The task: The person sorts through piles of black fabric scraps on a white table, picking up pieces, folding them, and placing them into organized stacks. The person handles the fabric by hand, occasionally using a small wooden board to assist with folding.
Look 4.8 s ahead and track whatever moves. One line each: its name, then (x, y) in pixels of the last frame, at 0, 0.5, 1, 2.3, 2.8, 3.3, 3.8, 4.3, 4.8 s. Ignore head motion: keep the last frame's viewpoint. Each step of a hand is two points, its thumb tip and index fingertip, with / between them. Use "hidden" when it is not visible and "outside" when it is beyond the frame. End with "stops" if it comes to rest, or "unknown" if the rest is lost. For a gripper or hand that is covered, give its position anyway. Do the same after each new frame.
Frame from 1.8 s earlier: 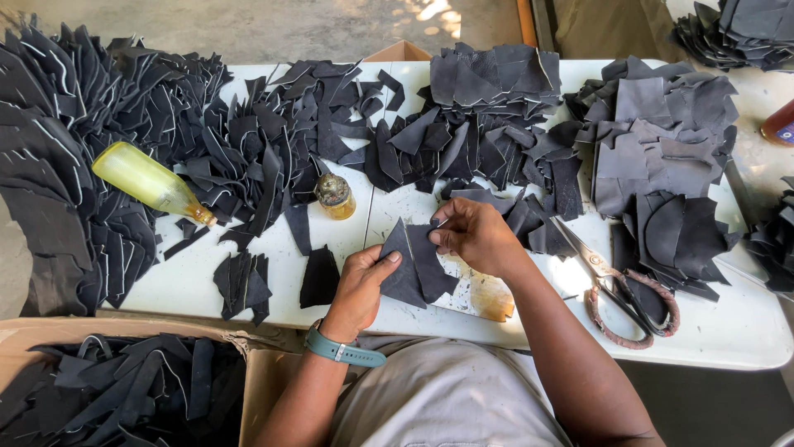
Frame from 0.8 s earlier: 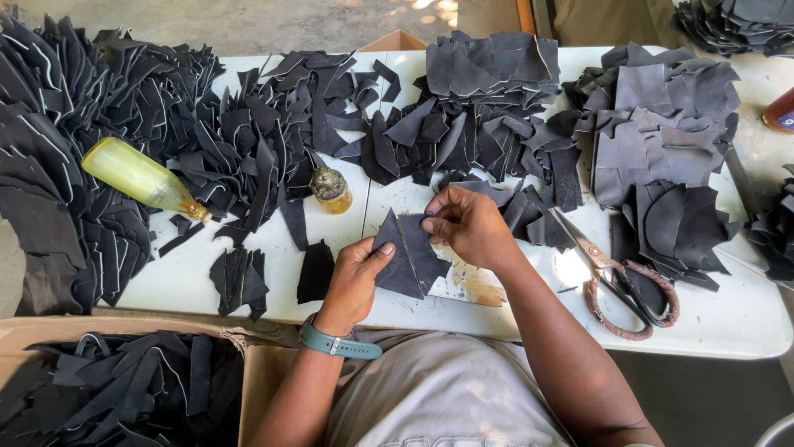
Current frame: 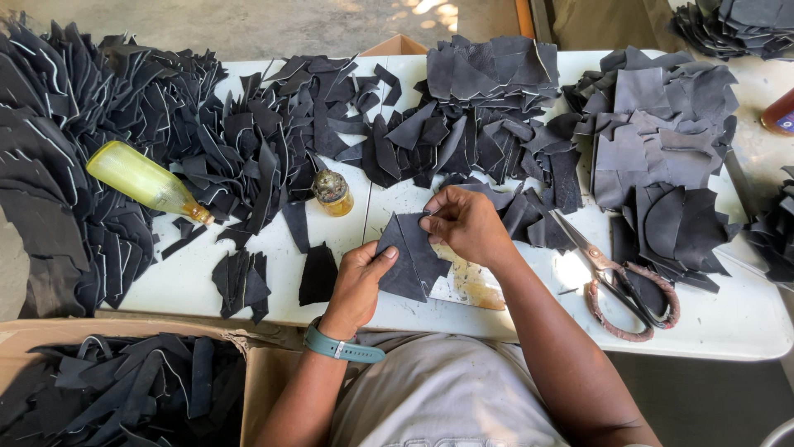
black triangular fabric scrap: (398, 262) (399, 260) (401, 260) (435, 254) (438, 267) (435, 281) (435, 271) (440, 276) (439, 279)
black jagged fabric scrap: (423, 255) (422, 253) (421, 248) (465, 246) (471, 252) (471, 280) (468, 266) stops
left hand: (394, 252)/(405, 250) (396, 251)/(407, 248) (398, 251)/(407, 251) (439, 254)/(435, 235) (445, 258)/(442, 237) (440, 253)/(439, 241) (441, 250)/(438, 238) (444, 241)/(448, 242) (445, 239)/(449, 236)
right hand: (423, 221)/(429, 216) (424, 219)/(429, 213) (470, 211)/(465, 191) (459, 260)/(458, 245) (474, 258)/(464, 253) (475, 256)/(475, 250) (462, 255)/(466, 237) (466, 246)/(463, 232) (463, 244)/(459, 228)

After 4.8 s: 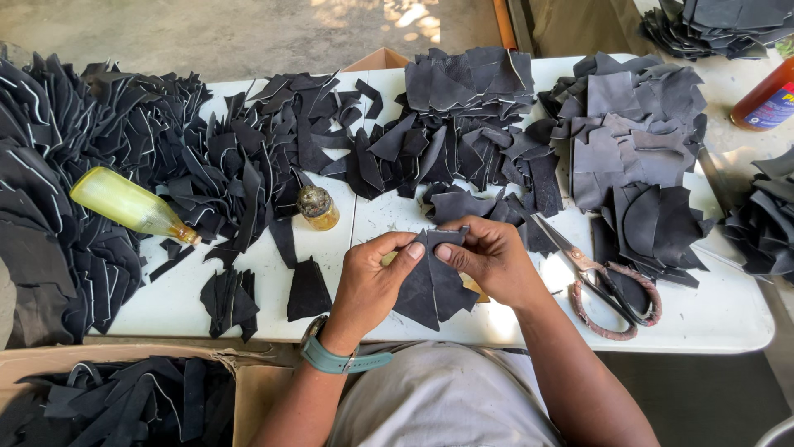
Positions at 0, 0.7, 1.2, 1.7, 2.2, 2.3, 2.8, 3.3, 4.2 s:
black triangular fabric scrap: (418, 287) (418, 293) (404, 282) (412, 268) (411, 262) (410, 261) (409, 248) (409, 245) (413, 240)
black jagged fabric scrap: (449, 277) (445, 288) (433, 260) (449, 259) (446, 255) (445, 255) (446, 240) (448, 236) (453, 233)
left hand: (421, 247)/(426, 244) (423, 255)/(419, 248) (411, 253)/(416, 241) (416, 278)/(425, 258) (423, 267)/(421, 253) (422, 267)/(420, 253) (419, 275)/(414, 239) (422, 268)/(414, 236) (425, 279)/(413, 235)
right hand: (440, 251)/(436, 236) (437, 249)/(435, 246) (431, 278)/(431, 263) (444, 271)/(442, 272) (438, 268)/(457, 280) (438, 269)/(454, 279) (439, 280)/(430, 274) (438, 274)/(433, 279) (441, 287)/(435, 277)

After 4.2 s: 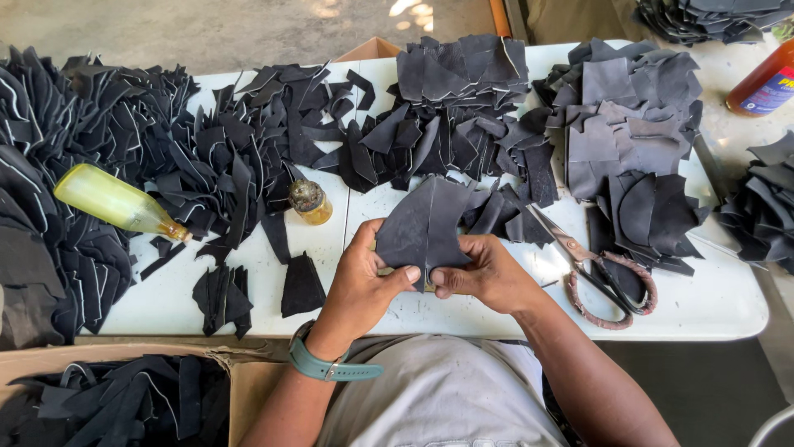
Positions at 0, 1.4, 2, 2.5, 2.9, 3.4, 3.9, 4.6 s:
black triangular fabric scrap: (404, 231) (395, 238) (397, 236) (395, 233) (379, 229) (402, 252) (416, 244) (650, 208)
black jagged fabric scrap: (445, 223) (413, 233) (405, 228) (403, 228) (395, 226) (424, 243) (439, 236) (692, 195)
left hand: (417, 270)/(405, 225) (396, 266)/(393, 229) (401, 263)/(402, 237) (403, 262)/(399, 232) (387, 242)/(385, 231) (404, 257)/(411, 249) (422, 251)/(425, 240) (408, 248)/(399, 225)
right hand: (434, 278)/(427, 268) (435, 249)/(429, 243) (424, 251)/(422, 251) (429, 256)/(426, 254) (438, 269)/(435, 262) (425, 254)/(415, 240) (436, 251)/(433, 239) (657, 195)/(690, 167)

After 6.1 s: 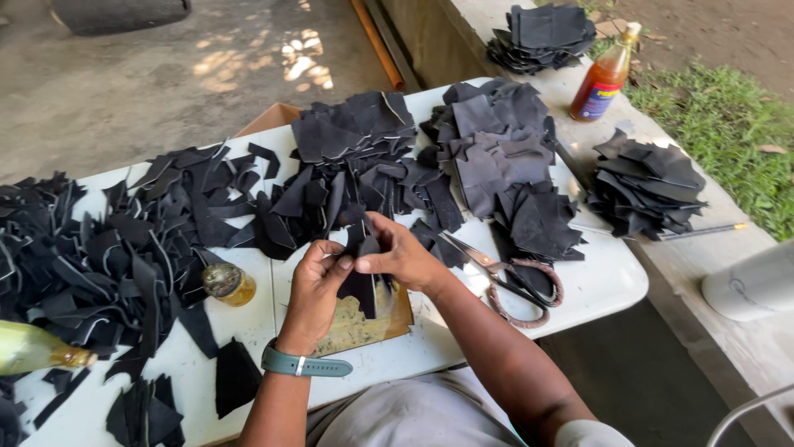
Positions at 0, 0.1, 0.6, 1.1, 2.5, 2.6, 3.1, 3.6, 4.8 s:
black notched tapered fabric scrap: (356, 276) (360, 271) (314, 288) (328, 306) (332, 300) (331, 301) (370, 299) (385, 290) (311, 341)
black wide pointed fabric scrap: hidden hidden hidden hidden (373, 246) (371, 245) (368, 242) (407, 178) (329, 302)
left hand: (348, 258)/(346, 252) (347, 254)/(345, 248) (302, 282)/(295, 274) (323, 307)/(319, 296) (316, 300)/(316, 286) (313, 298)/(316, 286) (369, 291)/(367, 282) (384, 281)/(378, 273) (307, 323)/(311, 313)
right hand: (356, 267)/(351, 224) (351, 251)/(357, 227) (361, 234)/(344, 213) (371, 214)/(364, 198) (380, 243)/(387, 225) (380, 261)/(388, 233) (382, 251)/(384, 232) (424, 168)/(421, 164) (334, 304)/(335, 295)

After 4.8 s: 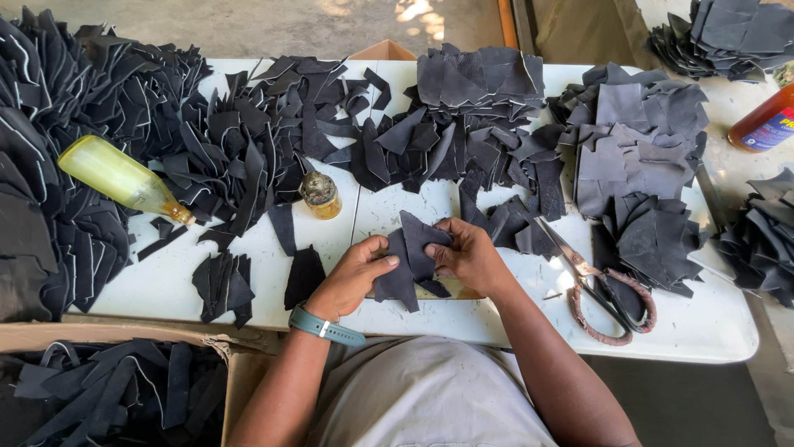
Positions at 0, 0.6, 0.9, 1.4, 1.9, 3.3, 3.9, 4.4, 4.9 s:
black notched tapered fabric scrap: (395, 276) (375, 280) (368, 280) (370, 281) (369, 284) (367, 288) (366, 289) (388, 296) (394, 297)
black wide pointed fabric scrap: (422, 246) (392, 242) (402, 241) (422, 234) (423, 232) (382, 253) (384, 256) (419, 265) (428, 271)
left hand: (397, 258)/(400, 250) (377, 249)/(379, 249) (373, 256)/(368, 242) (371, 258)/(372, 235) (369, 260)/(372, 250) (364, 261)/(366, 249) (364, 262)/(354, 248) (394, 257)/(395, 243) (402, 255)/(401, 246)
right hand: (427, 249)/(429, 241) (418, 273)/(409, 238) (420, 273)/(409, 247) (435, 270)/(429, 247) (428, 259)/(423, 245) (398, 299)/(391, 245) (400, 308)/(386, 270) (427, 268)/(422, 222) (423, 261)/(423, 256)

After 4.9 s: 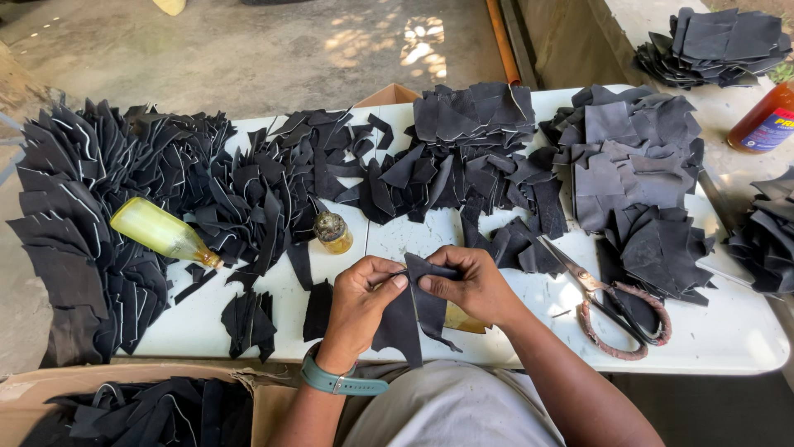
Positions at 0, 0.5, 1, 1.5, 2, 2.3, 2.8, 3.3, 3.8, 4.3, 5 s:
black notched tapered fabric scrap: (399, 320) (408, 322) (410, 326) (411, 324) (410, 319) (414, 311) (413, 302) (412, 294) (412, 290) stops
black wide pointed fabric scrap: (431, 293) (439, 290) (445, 290) (441, 290) (446, 285) (448, 282) (444, 279) (450, 273) stops
left hand: (404, 279)/(403, 271) (417, 295)/(418, 271) (419, 298)/(414, 270) (416, 296)/(410, 274) (419, 313)/(421, 297) (420, 305)/(423, 290) (420, 296)/(409, 272) (422, 309)/(417, 277) (422, 306)/(414, 274) (422, 306)/(411, 274) (428, 306)/(413, 268)
right hand: (424, 284)/(425, 279) (437, 288)/(435, 273) (440, 298)/(441, 293) (432, 295)/(439, 291) (449, 309)/(444, 302) (443, 300)/(437, 297) (435, 301)/(434, 299) (452, 309)/(455, 299) (441, 310)/(439, 311) (441, 313)/(439, 311) (444, 314)/(448, 313)

